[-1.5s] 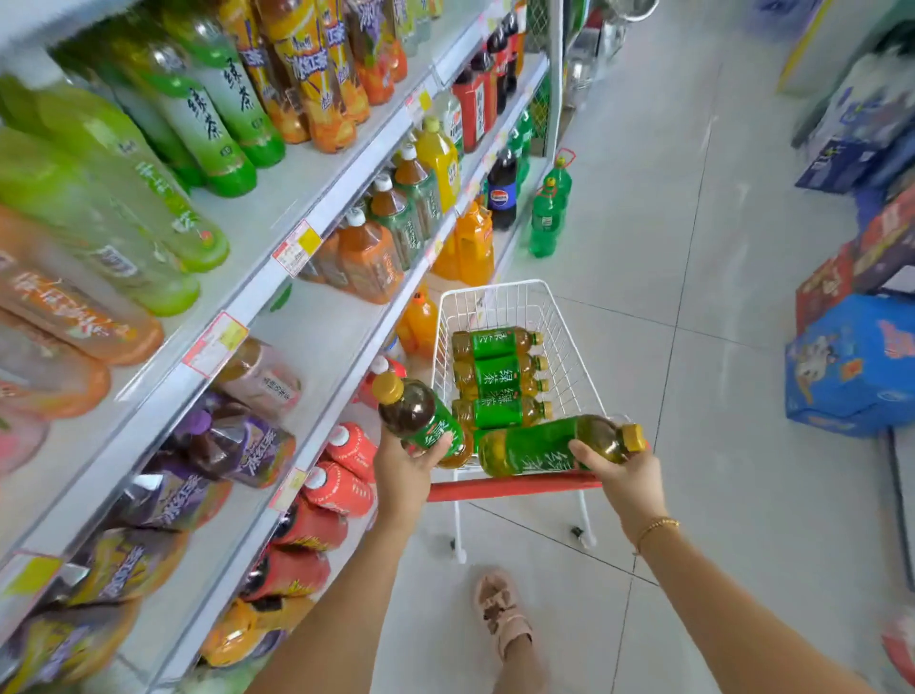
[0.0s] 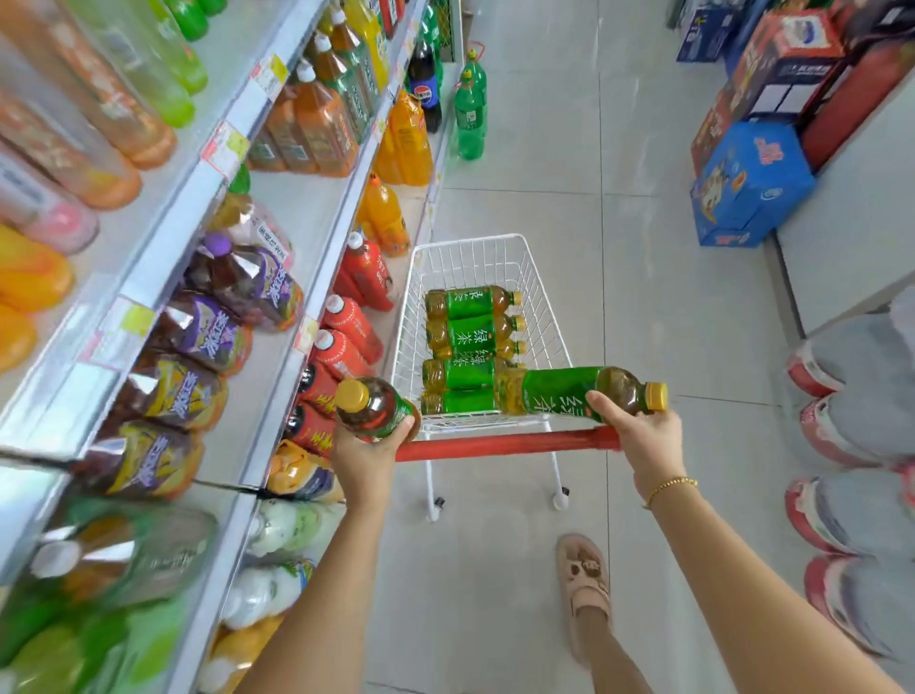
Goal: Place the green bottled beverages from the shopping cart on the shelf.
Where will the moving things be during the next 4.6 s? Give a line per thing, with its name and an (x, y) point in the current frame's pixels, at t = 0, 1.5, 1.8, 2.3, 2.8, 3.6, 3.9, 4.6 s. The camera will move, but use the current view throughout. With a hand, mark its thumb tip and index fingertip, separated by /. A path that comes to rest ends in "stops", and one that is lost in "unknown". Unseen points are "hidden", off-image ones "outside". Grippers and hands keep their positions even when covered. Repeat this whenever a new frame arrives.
white wire shopping cart with red handle: (483, 351) (483, 487) (483, 487) (483, 487) (483, 487) outside outside outside
green tea bottle with yellow cap: (375, 409) outside outside hidden hidden hidden hidden hidden
green tea bottle with yellow cap: (579, 392) outside outside hidden hidden hidden hidden hidden
left hand: (413, 419)/(375, 407) outside outside unknown
right hand: (587, 393)/(605, 394) outside outside unknown

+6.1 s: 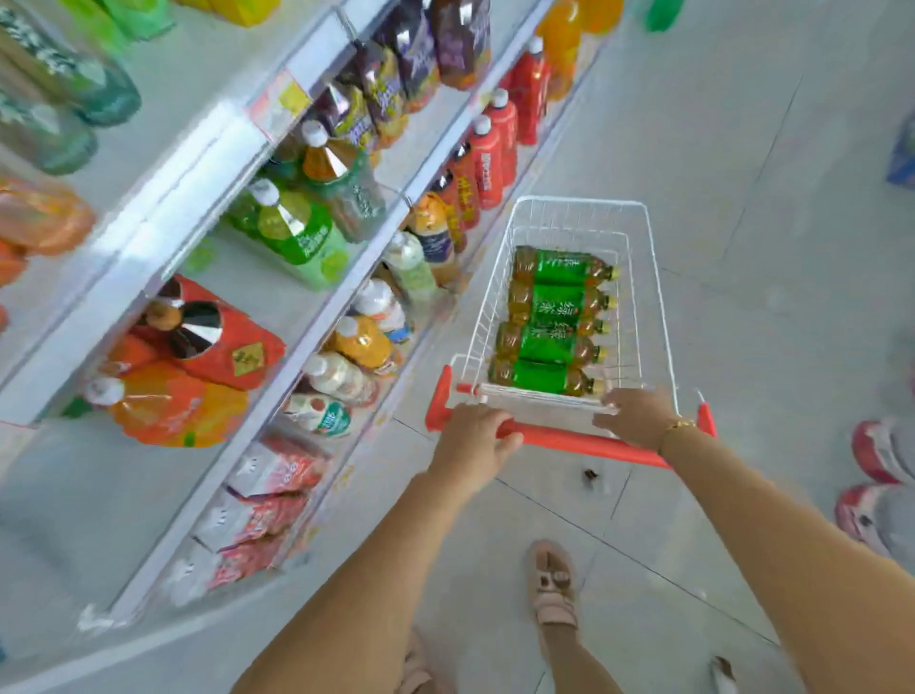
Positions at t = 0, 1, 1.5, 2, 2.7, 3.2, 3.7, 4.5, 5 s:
green tea bottle with yellow cap: (548, 345) (548, 345) (548, 345) (449, 450) (365, 378) (322, 383) (35, 446) outside outside
green tea bottle with yellow cap: (558, 303) (558, 303) (558, 303) (558, 303) (558, 303) (455, 408) (260, 375) outside outside
left hand: (520, 434)/(510, 420) (322, 589)/(323, 577) (423, 448)/(427, 432) (422, 462)/(436, 428) (383, 405)/(352, 383) (349, 408)/(314, 390) (146, 479)/(48, 473) outside outside
right hand: (592, 415)/(603, 399) (482, 478)/(494, 477) (491, 442)/(501, 433) (491, 416)/(487, 418) (462, 425)/(479, 430) (443, 398)/(455, 409) (218, 432)/(256, 378) outside outside

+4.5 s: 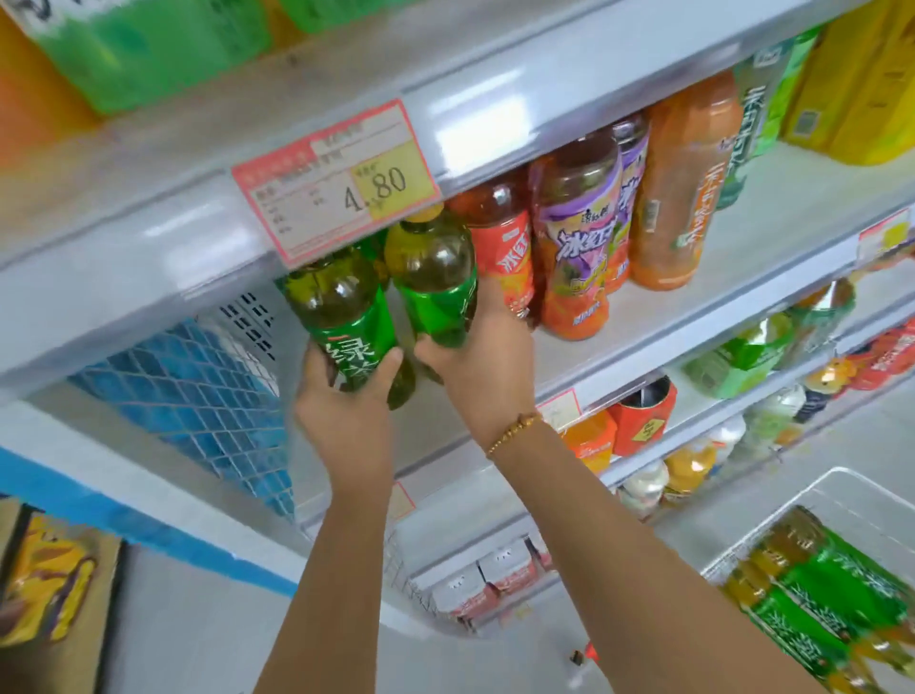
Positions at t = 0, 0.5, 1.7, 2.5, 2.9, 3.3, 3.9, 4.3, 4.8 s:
green tea bottle with yellow cap: (347, 315) (353, 314) (348, 267) hidden hidden hidden hidden hidden (357, 279)
green tea bottle with yellow cap: (433, 279) (414, 284) (404, 239) hidden hidden hidden hidden hidden (426, 257)
green tea bottle with yellow cap: (748, 689) (748, 689) (748, 689) (748, 689) (748, 689) outside (777, 688) (825, 624) (883, 586)
green tea bottle with yellow cap: (887, 582) (887, 582) (887, 582) (887, 582) (887, 582) (860, 571) (866, 584) outside outside
left hand: (399, 354)/(347, 326) (381, 359)/(361, 338) (386, 303)/(342, 301) (823, 612)/(807, 587) (727, 673)/(728, 633) (716, 679)/(725, 648) outside/(729, 660) (844, 668)/(785, 627) (892, 652)/(817, 569)
right hand: (418, 337)/(456, 291) (401, 325)/(441, 271) (425, 301)/(429, 269) outside outside (905, 628)/(913, 599) outside outside outside

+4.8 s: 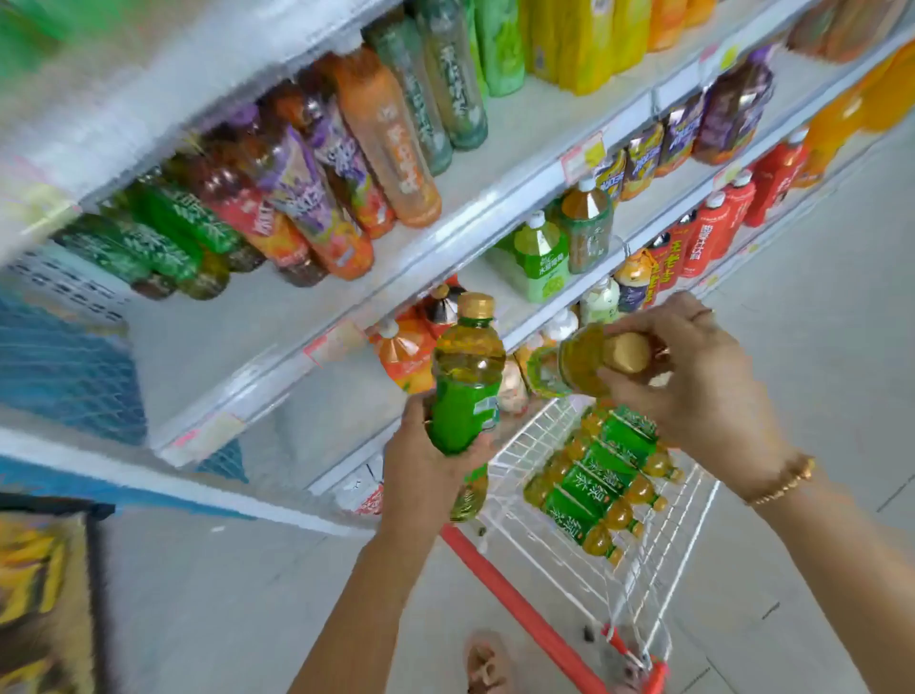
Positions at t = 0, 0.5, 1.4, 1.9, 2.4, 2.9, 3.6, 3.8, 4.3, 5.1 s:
green tea bottle with yellow cap: (466, 401) (102, 353) (135, 326) (156, 315) (121, 307) (119, 282) stops
green tea bottle with yellow cap: (583, 362) (172, 312) (187, 288) (217, 280) (215, 261) (213, 247) (213, 231) (216, 232) (221, 239) (221, 239)
left hand: (491, 439)/(453, 401) (181, 369)/(95, 354) (174, 346)/(126, 306) (202, 350)/(163, 323) (171, 324)/(135, 330) (156, 299)/(124, 301) (247, 271)/(239, 271) (245, 277)/(241, 282) (534, 440)/(518, 452) (572, 479)/(580, 463)
right hand: (600, 376)/(606, 335) (153, 330)/(147, 284) (111, 277)/(156, 232) (209, 330)/(231, 273) (222, 304)/(249, 270) (231, 292)/(256, 268) (260, 287)/(261, 273) (245, 297)/(248, 290) (599, 449)/(611, 445) (633, 494)/(653, 485)

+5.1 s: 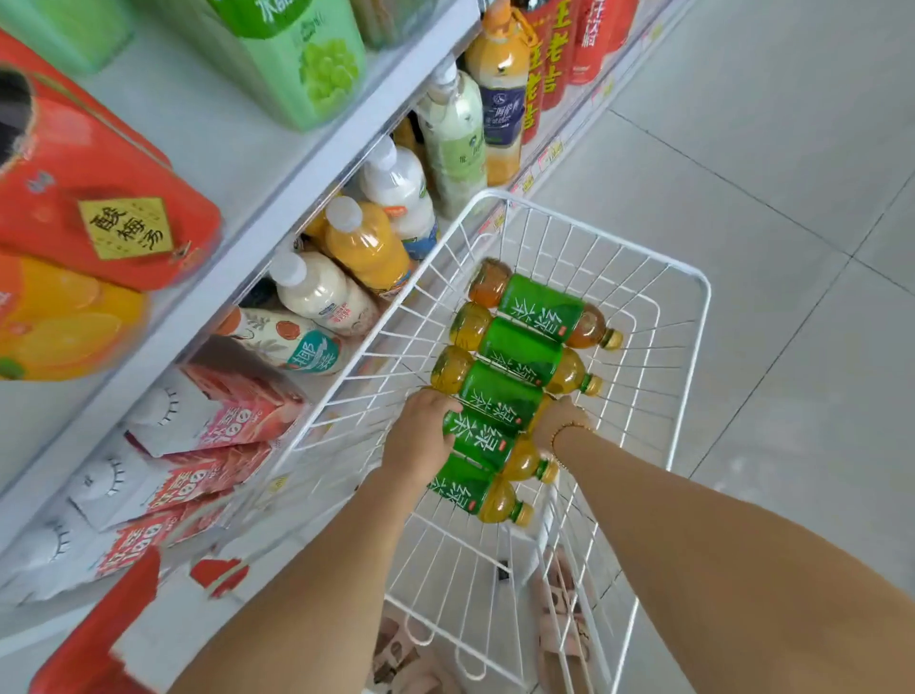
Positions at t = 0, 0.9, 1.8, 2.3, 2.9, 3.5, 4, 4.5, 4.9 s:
green tea bottle with yellow cap: (500, 393) (495, 370) (326, 357) (220, 364) hidden hidden hidden hidden hidden
green tea bottle with yellow cap: (486, 441) (486, 441) (480, 422) (497, 374) hidden hidden hidden hidden hidden
left hand: (452, 430)/(460, 403) (481, 422)/(489, 357) (345, 402)/(324, 363) (251, 427)/(209, 369) unknown
right hand: (541, 429)/(566, 405) (550, 323)/(543, 308) (506, 403)/(509, 432) (495, 369)/(553, 361) unknown

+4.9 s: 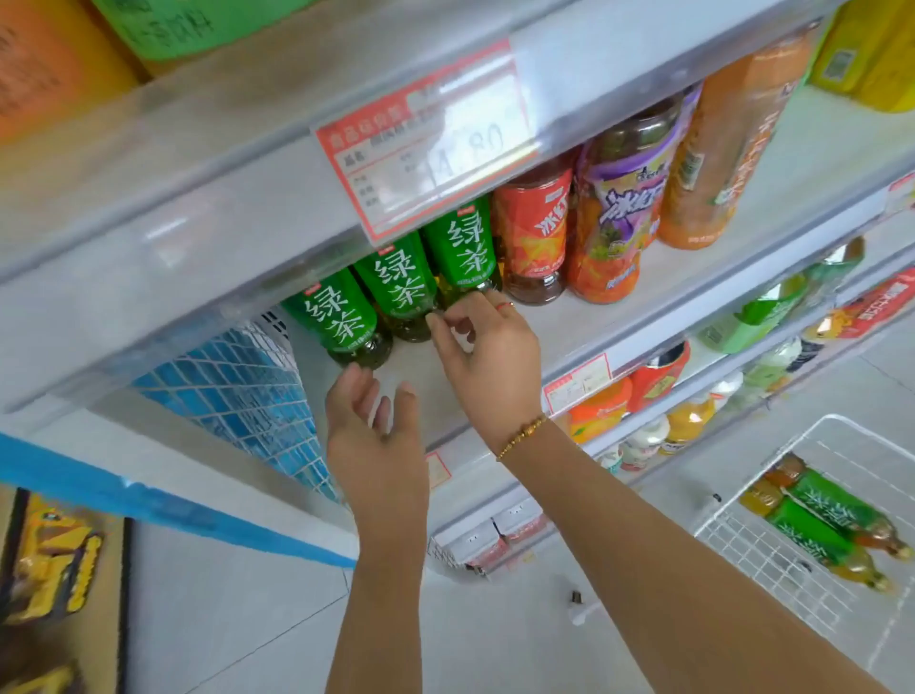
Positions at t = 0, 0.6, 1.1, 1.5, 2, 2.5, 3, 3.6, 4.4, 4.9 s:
green tea bottle with yellow cap: (739, 614) (739, 614) (756, 621) (757, 627) (808, 567) (818, 455) (494, 399) (434, 336) (424, 316) (423, 312)
green tea bottle with yellow cap: (812, 532) (812, 532) (803, 527) (814, 531) (888, 496) outside (815, 301) (550, 296) (492, 269) (485, 270)
left hand: (405, 384)/(372, 357) (803, 575)/(790, 549) (723, 597)/(727, 569) (725, 594)/(728, 573) (838, 608)/(788, 568) (901, 550)/(837, 503) (547, 461)/(458, 425) (477, 386)/(415, 336) (475, 353)/(406, 338) (483, 374)/(418, 349)
right hand: (436, 314)/(452, 326) (845, 589)/(856, 580) (854, 568)/(864, 561) (886, 587)/(886, 569) (883, 487)/(890, 472) outside outside (554, 266)/(563, 211) (492, 335)/(517, 276) (518, 333)/(524, 262)

